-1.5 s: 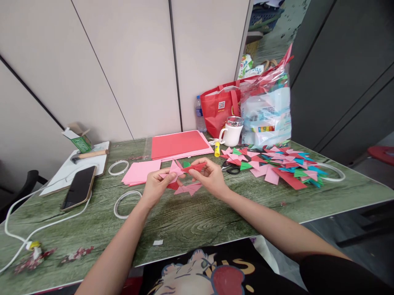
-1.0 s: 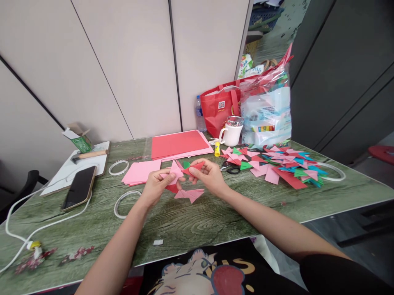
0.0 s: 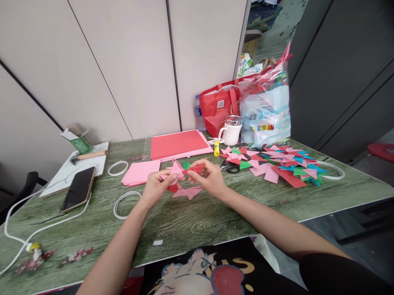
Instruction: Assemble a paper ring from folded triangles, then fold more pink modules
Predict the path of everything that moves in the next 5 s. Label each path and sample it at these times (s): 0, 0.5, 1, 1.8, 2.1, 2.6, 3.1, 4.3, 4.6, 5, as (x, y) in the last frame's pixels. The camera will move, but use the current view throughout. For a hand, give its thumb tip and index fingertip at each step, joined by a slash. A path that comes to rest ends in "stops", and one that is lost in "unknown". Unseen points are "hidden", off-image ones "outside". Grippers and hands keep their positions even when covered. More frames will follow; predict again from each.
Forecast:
pink and red paper ring: (180, 190) (178, 190) (180, 192) (179, 195) (179, 193) (170, 183) (171, 180) (178, 189) (180, 189) (181, 194)
red folded paper triangle: (195, 169) (189, 165) (189, 167) (188, 168) (185, 164) (169, 159) (170, 159) (184, 162) (183, 162) (179, 167)
left hand: (178, 176)/(183, 176) (176, 173)/(181, 173) (179, 176)/(183, 180) (180, 178)/(183, 182) (177, 172)/(179, 175) (165, 165)/(166, 166) (166, 165)/(166, 167) (176, 170)/(180, 172) (177, 172)/(181, 170) (178, 175)/(181, 175)
right hand: (188, 174)/(191, 169) (188, 170)/(194, 171) (186, 173)/(197, 176) (186, 173)/(197, 176) (187, 169)/(188, 173) (185, 175)/(186, 164) (183, 181)/(190, 157) (181, 184)/(178, 169) (184, 178)/(182, 165) (186, 177)/(179, 172)

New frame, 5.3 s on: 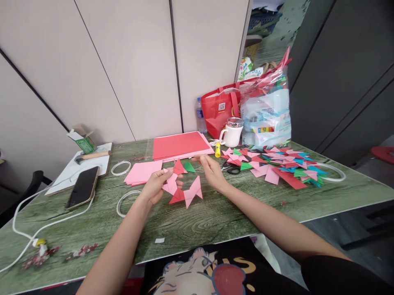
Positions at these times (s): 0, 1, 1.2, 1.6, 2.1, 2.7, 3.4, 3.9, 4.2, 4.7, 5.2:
pink and red paper ring: (182, 193) (176, 194) (166, 182) (172, 189) (180, 191) (181, 190) (182, 188) (181, 179) stops
red folded paper triangle: (179, 168) (174, 169) (157, 163) (167, 165) (175, 168) (176, 168) (174, 170) (175, 171) (176, 173) stops
pink folded paper triangle: hidden (192, 157) (192, 159) (191, 161) (193, 156) (193, 163) (203, 156) (194, 169) stops
left hand: (176, 171)/(177, 174) (170, 168)/(173, 173) (157, 162)/(160, 164) (165, 166)/(169, 168) (176, 172)/(178, 173) (176, 171)/(180, 170) (177, 175)/(180, 174) (180, 176)/(179, 172) (180, 177)/(180, 173) stops
right hand: (201, 159)/(192, 157) (197, 162)/(197, 162) (197, 162)/(199, 164) (195, 164)/(197, 168) (195, 165)/(195, 161) (197, 164)/(196, 162) (202, 158)/(203, 154) (193, 172)/(195, 170) (194, 172)/(194, 169) (193, 172)/(195, 158) (192, 172)/(194, 159)

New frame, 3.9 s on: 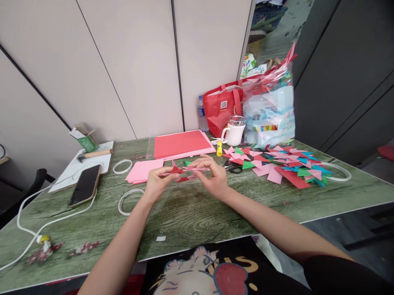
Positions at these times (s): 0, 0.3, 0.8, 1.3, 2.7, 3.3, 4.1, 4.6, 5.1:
pink and red paper ring: (183, 178) (184, 176) (184, 178) (184, 178) (185, 193) (186, 194) (178, 188) (177, 190) (183, 185)
red folded paper triangle: (176, 170) (177, 172) (178, 173) (178, 173) (179, 171) (179, 172) (169, 166) stops
pink folded paper triangle: (196, 168) (195, 168) (197, 165) (197, 166) (193, 168) (192, 170) (178, 162) (178, 164) (177, 159)
green folded paper triangle: (187, 163) (187, 163) (187, 163) (187, 163) (187, 163) (187, 163) (187, 163) (192, 162) (200, 159)
left hand: (181, 175)/(181, 171) (181, 175)/(181, 171) (182, 177)/(182, 173) (182, 177)/(183, 174) (184, 177)/(186, 182) (184, 177)/(186, 183) (171, 166)/(171, 167) stops
right hand: (195, 171)/(197, 169) (196, 171)/(195, 167) (195, 171)/(196, 157) (193, 171)/(195, 158) (191, 171)/(191, 164) (189, 174)/(190, 167) (193, 175)/(187, 170) (197, 165)/(198, 162) (201, 160)/(203, 161)

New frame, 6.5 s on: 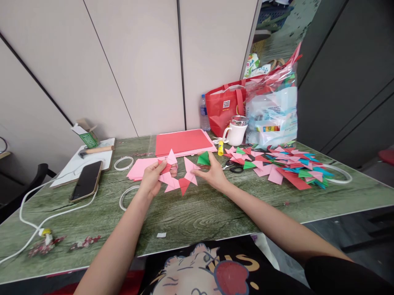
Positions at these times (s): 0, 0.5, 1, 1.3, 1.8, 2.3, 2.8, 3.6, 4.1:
pink and red paper ring: (181, 183) (178, 177) (177, 177) (180, 176) (184, 189) (185, 188) (187, 179) (184, 174) (185, 175)
red folded paper triangle: (166, 167) (163, 166) (168, 167) (175, 170) (173, 171) (171, 169) hidden hidden hidden
pink folded paper triangle: (171, 157) (168, 155) (172, 156) (181, 161) (180, 164) (179, 162) (179, 163) (180, 172) (180, 175)
green folded paper triangle: (204, 159) (200, 164) (189, 193) (187, 195) (197, 167) (203, 160) (209, 154) (198, 166) (202, 158)
left hand: (169, 161)/(172, 164) (167, 160)/(169, 160) (171, 161)/(172, 159) (179, 166)/(178, 161) (179, 166)/(178, 169) (177, 164)/(177, 168) (179, 169)/(173, 166) (185, 176)/(186, 174) (186, 177)/(189, 175)
right hand: (193, 171)/(198, 156) (192, 173)/(196, 158) (185, 194)/(180, 186) (185, 195)/(177, 188) (191, 175)/(190, 158) (202, 162)/(203, 156) (205, 159)/(205, 149) (198, 169)/(196, 165) (199, 165)/(202, 157)

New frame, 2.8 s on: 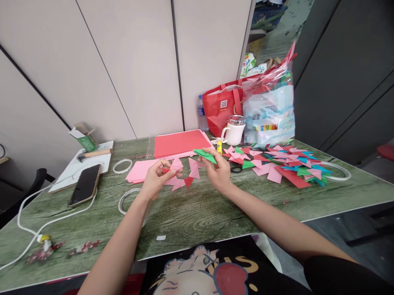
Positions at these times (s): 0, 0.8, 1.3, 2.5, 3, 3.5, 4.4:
pink folded paper triangle: (177, 165) (178, 174) (178, 176) (176, 173) stops
green folded paper triangle: (206, 156) (195, 168) (199, 160) (187, 172) stops
left hand: (177, 171)/(171, 168) (184, 178)/(184, 176) (185, 178)/(187, 177) (181, 175)/(182, 173) stops
right hand: (203, 160)/(203, 150) (196, 170)/(193, 167) (197, 166)/(200, 159) (195, 172)/(188, 171) (194, 173)/(188, 171) (195, 171)/(188, 171) (193, 174)/(188, 171)

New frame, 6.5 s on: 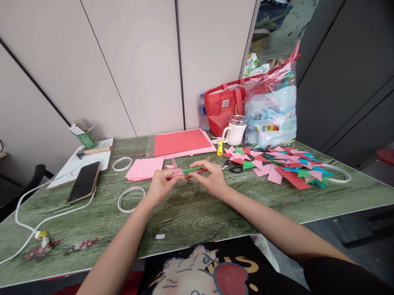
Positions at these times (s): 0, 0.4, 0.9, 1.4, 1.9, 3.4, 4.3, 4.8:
pink and red paper ring: (182, 175) (182, 176) (184, 174) (188, 188) (187, 185) (188, 186) (188, 188) (188, 191)
red folded paper triangle: hidden hidden (169, 178) (175, 191) (174, 186) (175, 188) (173, 193) (174, 196)
pink folded paper triangle: (178, 172) (178, 174) (168, 165) (174, 181) (173, 178) (174, 179) (174, 183) (174, 186)
green folded paper triangle: (190, 170) (190, 172) (178, 160) (179, 168) (177, 166) (177, 167) (178, 169) (179, 171)
left hand: (185, 176)/(186, 180) (185, 178)/(188, 180) (178, 169)/(181, 169) (181, 172)/(180, 171) (180, 170)/(179, 169) (182, 172)/(181, 168) (184, 176)/(186, 173) (185, 179)/(187, 177)
right hand: (190, 174)/(190, 168) (188, 175)/(189, 172) (190, 173)/(197, 150) (190, 172)/(190, 165) (192, 169)/(192, 164) (191, 170)/(191, 166) (189, 174)/(190, 171) (189, 175)/(190, 172)

